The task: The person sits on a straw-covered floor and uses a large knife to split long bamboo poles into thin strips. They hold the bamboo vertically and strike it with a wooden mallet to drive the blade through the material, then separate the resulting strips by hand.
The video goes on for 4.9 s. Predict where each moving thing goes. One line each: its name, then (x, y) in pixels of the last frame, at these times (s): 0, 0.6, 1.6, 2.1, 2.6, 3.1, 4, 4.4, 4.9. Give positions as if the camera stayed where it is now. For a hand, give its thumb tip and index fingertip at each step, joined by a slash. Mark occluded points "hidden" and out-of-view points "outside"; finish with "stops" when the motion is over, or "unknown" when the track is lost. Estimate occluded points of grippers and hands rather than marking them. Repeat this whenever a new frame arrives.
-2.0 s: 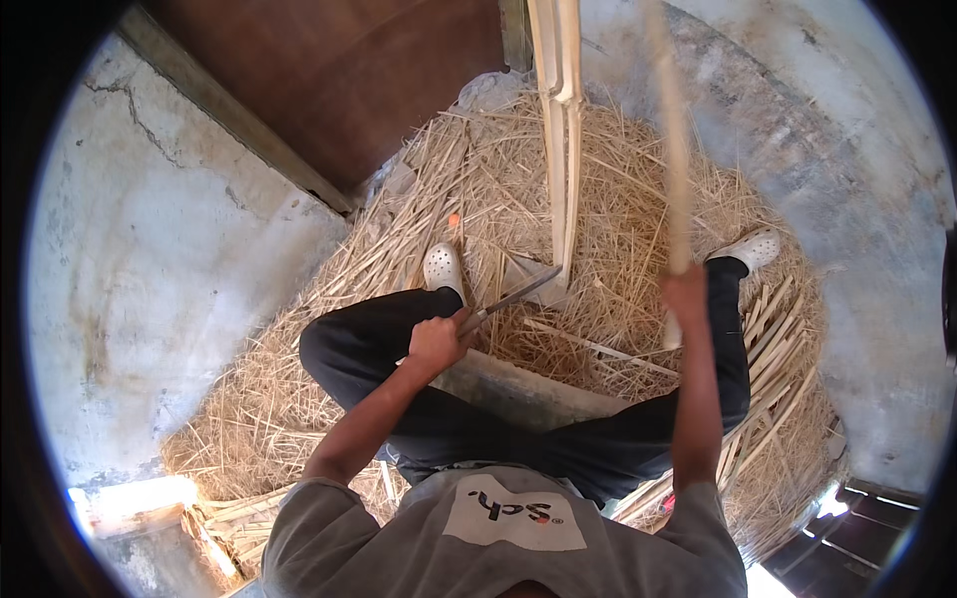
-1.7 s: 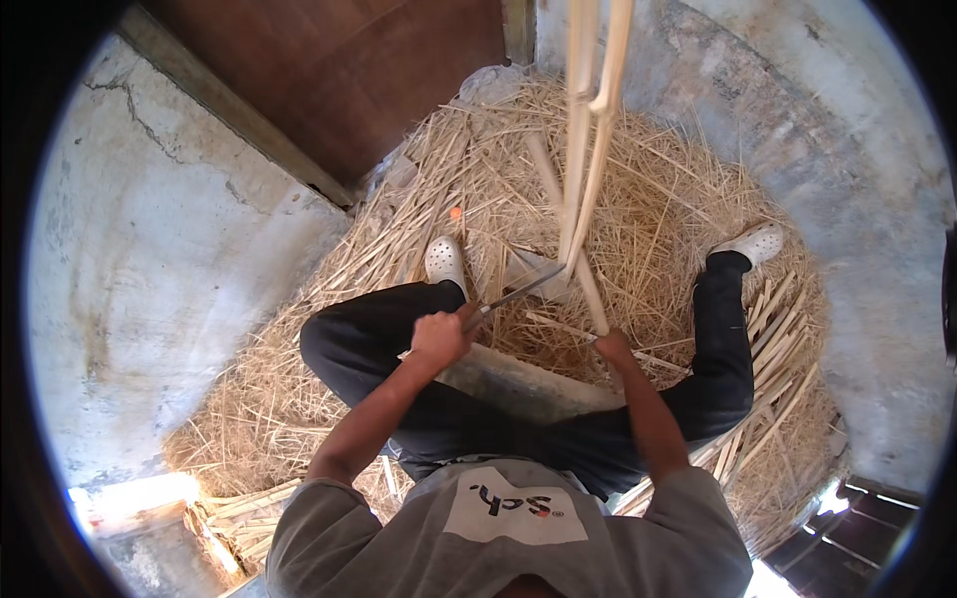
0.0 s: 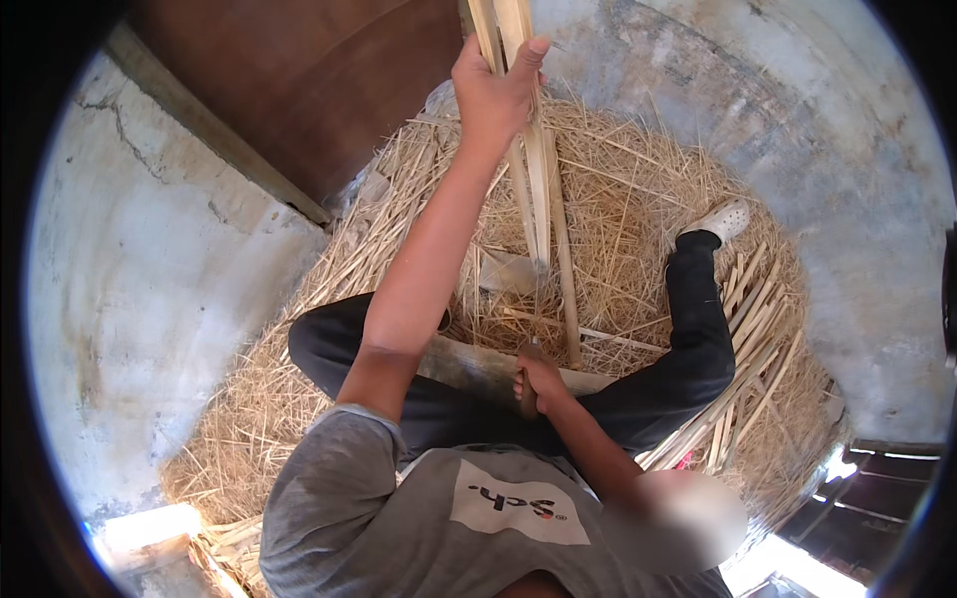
large knife: (535, 321) (545, 310) (557, 290) (548, 291) (820, 469) (786, 581) (785, 460) (780, 464) outside
split bamboo strip: (514, 149) (513, 127) (521, 130) (677, 157) (869, 246) (911, 452) hidden hidden hidden
split bamboo strip: (534, 142) (650, 124) (650, 124) (650, 124) (650, 124) (650, 124) (626, 117) (659, 102) (848, 370)
left hand: (539, 29)/(527, 45) (482, 12)/(503, 43) (502, 11)/(510, 47) unknown
right hand: (514, 360)/(517, 364) (529, 378)/(537, 373) (546, 315)/(549, 317) (542, 331)/(543, 330) (729, 467)/(739, 469) (733, 548)/(739, 552) (712, 472)/(717, 473) (700, 473)/(707, 472) (720, 565)/(726, 570)

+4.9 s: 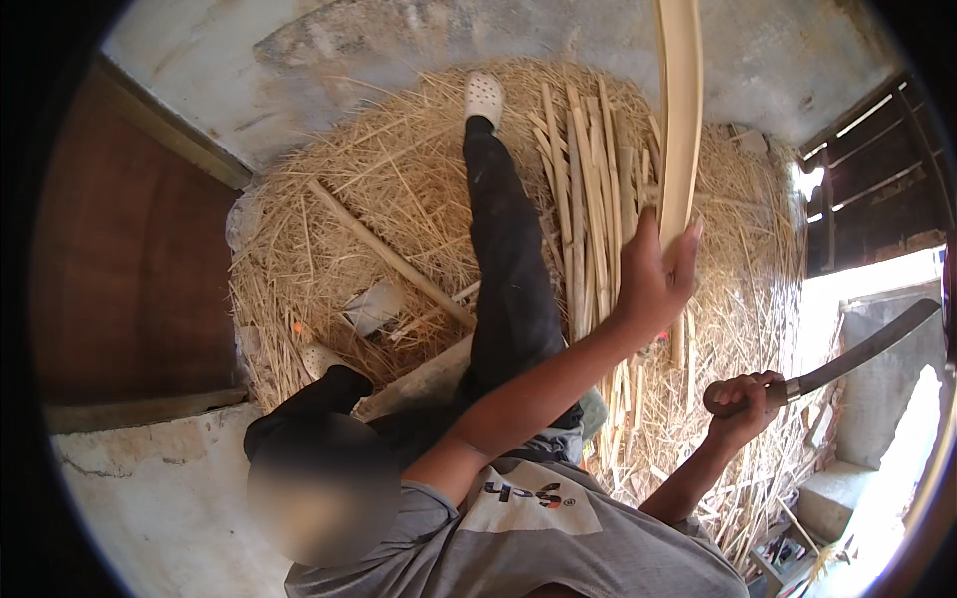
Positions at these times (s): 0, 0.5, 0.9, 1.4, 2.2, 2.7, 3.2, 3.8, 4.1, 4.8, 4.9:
large knife: (837, 366) (797, 344) (743, 213) (629, 182) (342, 63) (249, 208) (236, 224) (161, 162) (261, 232) (252, 216) (238, 217)
split bamboo strip: (682, 105) (574, 224) hidden hidden hidden hidden hidden hidden hidden hidden hidden
hollow bamboo pole: (396, 262) (396, 262) (391, 255) (294, 230) (328, 239) (331, 245) (323, 251) (281, 204) (338, 256) (332, 256) (328, 256)
left hand: (694, 231)/(681, 222) (436, 248)/(423, 248) (421, 262)/(408, 280) (315, 231)/(312, 237) (347, 261)/(341, 255) (349, 265)/(342, 259) (346, 273)/(343, 272) (307, 240)/(304, 236) (346, 263)/(341, 257) stops
right hand: (752, 379)/(765, 377) (722, 365)/(730, 367) (668, 305)/(678, 296) (581, 286)/(591, 278) (436, 274)/(437, 254) (348, 316)/(363, 302) (348, 333)/(358, 320) (313, 363)/(319, 330) (404, 349)/(410, 329) (399, 318)/(406, 308) (384, 311)/(390, 300)

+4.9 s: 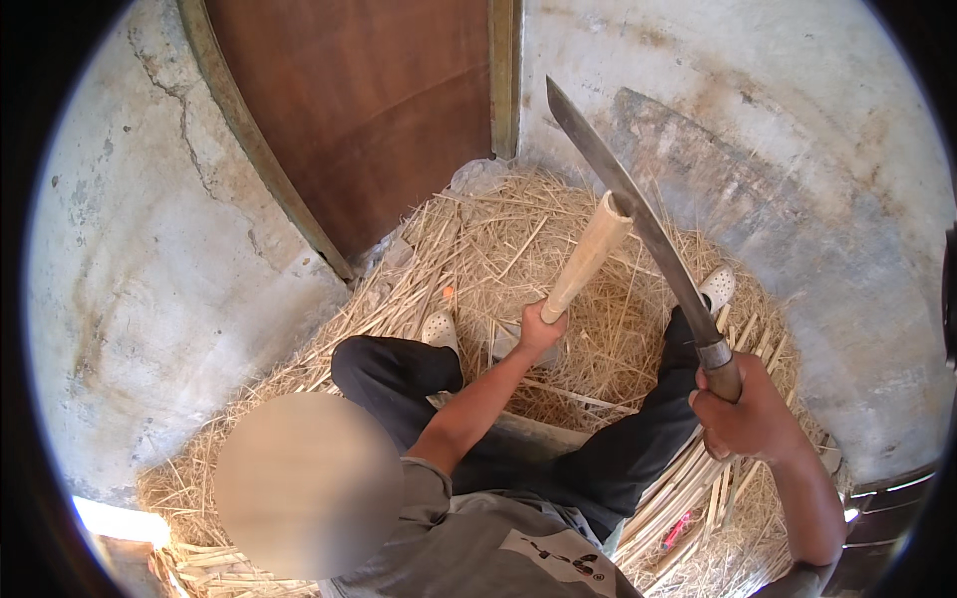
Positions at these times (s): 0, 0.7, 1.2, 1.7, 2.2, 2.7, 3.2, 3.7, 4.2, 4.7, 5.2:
large knife: (661, 251) (658, 259) (669, 240) (685, 229) (630, 240) (607, 213) (596, 179) (650, 155) (645, 233) (630, 287) (633, 232)
hollow bamboo pole: (565, 292) (562, 297) (566, 288) (584, 275) (555, 266) (539, 262) (538, 250) (569, 201) (575, 243) (572, 286) (573, 243)
left hand: (564, 310)/(564, 302) (560, 323)/(543, 289) (653, 126)/(637, 75) (580, 174)/(573, 148) (522, 187)/(522, 168) (499, 175)/(489, 161) (504, 151)/(496, 139) (521, 103)/(519, 85) (520, 165)/(521, 152) (532, 236)/(522, 223) (541, 191)/(531, 187)
right hand: (697, 398)/(707, 397) (697, 390)/(709, 386) (710, 373)/(722, 367) (740, 309)/(753, 315) (687, 322)/(699, 314) (670, 261)/(669, 254) (656, 233)/(660, 217) (718, 239)/(727, 233) (698, 316)/(709, 310) (675, 353)/(690, 353) (685, 313)/(698, 319)

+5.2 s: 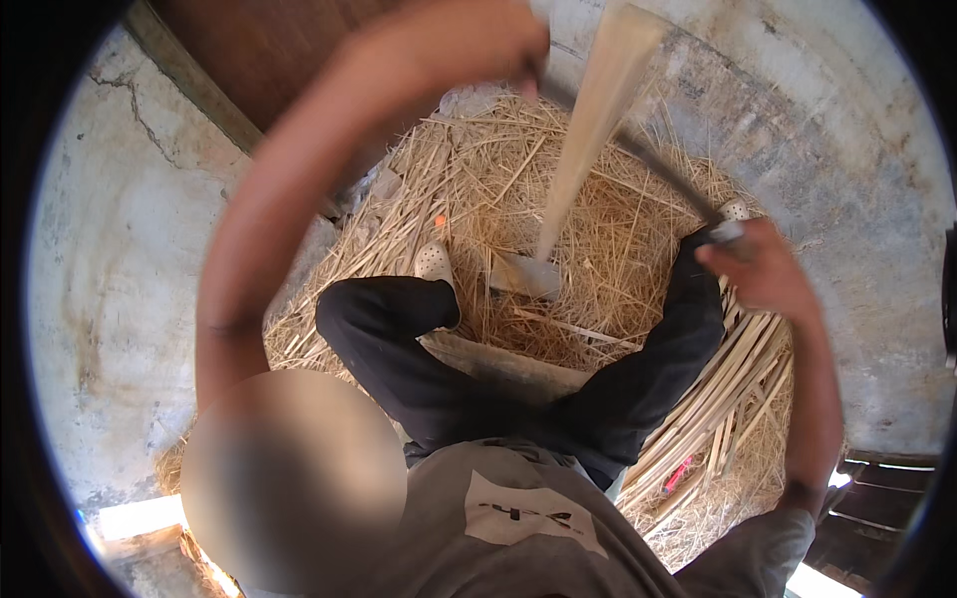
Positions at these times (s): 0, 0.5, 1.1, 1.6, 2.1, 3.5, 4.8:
large knife: (646, 157) (651, 154) (651, 156) (612, 212) (629, 234) (672, 224) (617, 266)
hollow bamboo pole: (573, 167) (565, 161) (586, 162) (564, 201) (577, 217) (623, 204) (602, 244)
left hand: (531, 107)/(520, 102) (538, 67)/(534, 59) (550, 87)/(545, 73) (523, 162)/(520, 140) (574, 256)/(554, 238) (595, 224)/(589, 216) (570, 253)/(564, 245)
right hand: (704, 255)/(718, 263) (704, 249)/(720, 262) (707, 258)/(715, 261) (661, 273)/(673, 276) (624, 336)/(634, 345) (637, 353)/(646, 365) (589, 357)/(599, 375)

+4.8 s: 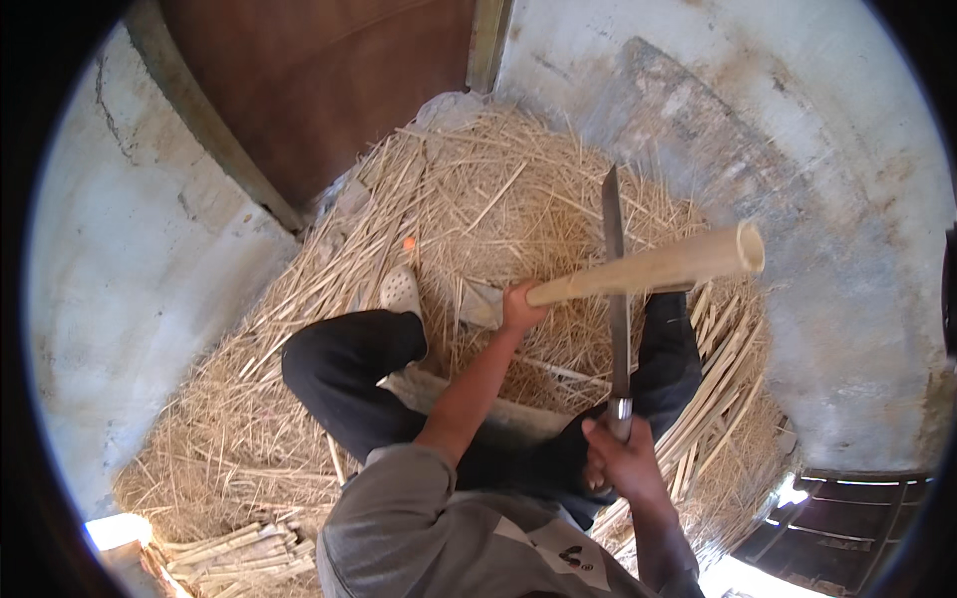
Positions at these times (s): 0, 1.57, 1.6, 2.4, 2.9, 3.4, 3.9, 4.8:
large knife: (619, 329) (716, 289) (734, 279) (632, 308) (737, 301) (590, 290) (542, 273) (471, 217)
hollow bamboo pole: (583, 284) (628, 246) (635, 243) (591, 280) (634, 260) (570, 254) (590, 256) (513, 226)
left hand: (549, 292)/(543, 283) (581, 264)/(577, 255) (587, 255)/(582, 246) (560, 294)/(556, 281) (585, 270)/(579, 255) (533, 302)/(521, 275) (495, 330)/(467, 318) (425, 285)/(405, 301)
right hand: (588, 421)/(596, 437) (646, 414)/(654, 423) (657, 422)/(665, 429) (590, 403)/(595, 413) (638, 422)/(648, 432) (548, 364)/(553, 382) (549, 359)/(547, 349) (605, 528)/(614, 533)

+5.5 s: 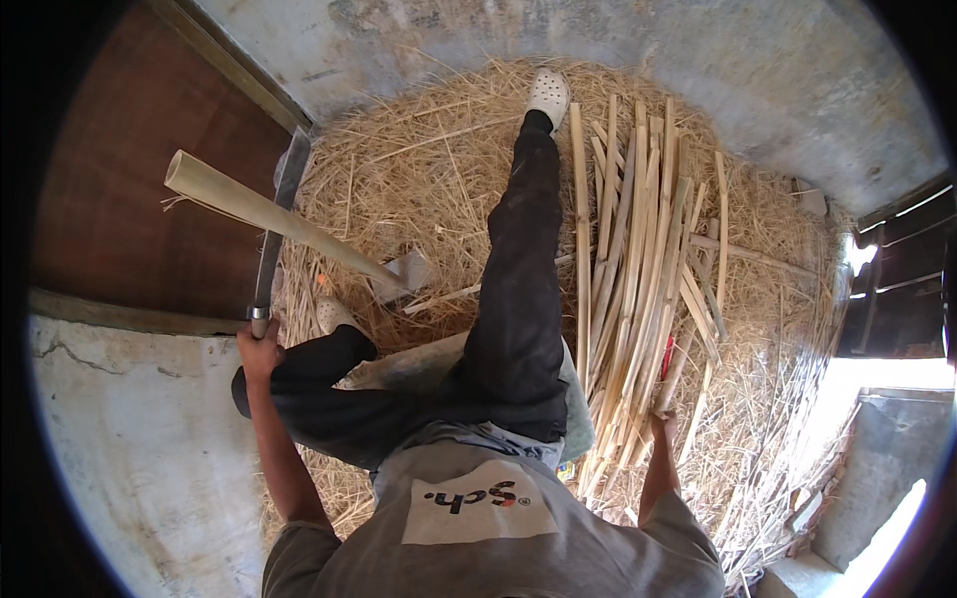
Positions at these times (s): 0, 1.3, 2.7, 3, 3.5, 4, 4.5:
large knife: (272, 242) (296, 220) (309, 230) (343, 249) (293, 214) (294, 234) (304, 245)
hollow bamboo pole: (299, 229) (327, 198) (332, 213) (368, 231) (319, 193) (319, 208) (326, 219)
thick bamboo mallet pole: (677, 363) (644, 223) (439, 6) (427, 176) (453, 2) (393, 106) outside
left hand: (274, 316)/(272, 333) (284, 279)/(276, 281) (293, 296)/(289, 302) (317, 298)/(310, 297) (270, 291)/(269, 296) (280, 311)/(278, 312) (291, 316)/(287, 316)
right hand: (647, 411)/(660, 412) (595, 424)/(604, 416) (424, 108)/(472, 79) (488, 272)/(500, 264) (486, 205)/(496, 173) (447, 263)/(454, 215) (433, 40)/outside

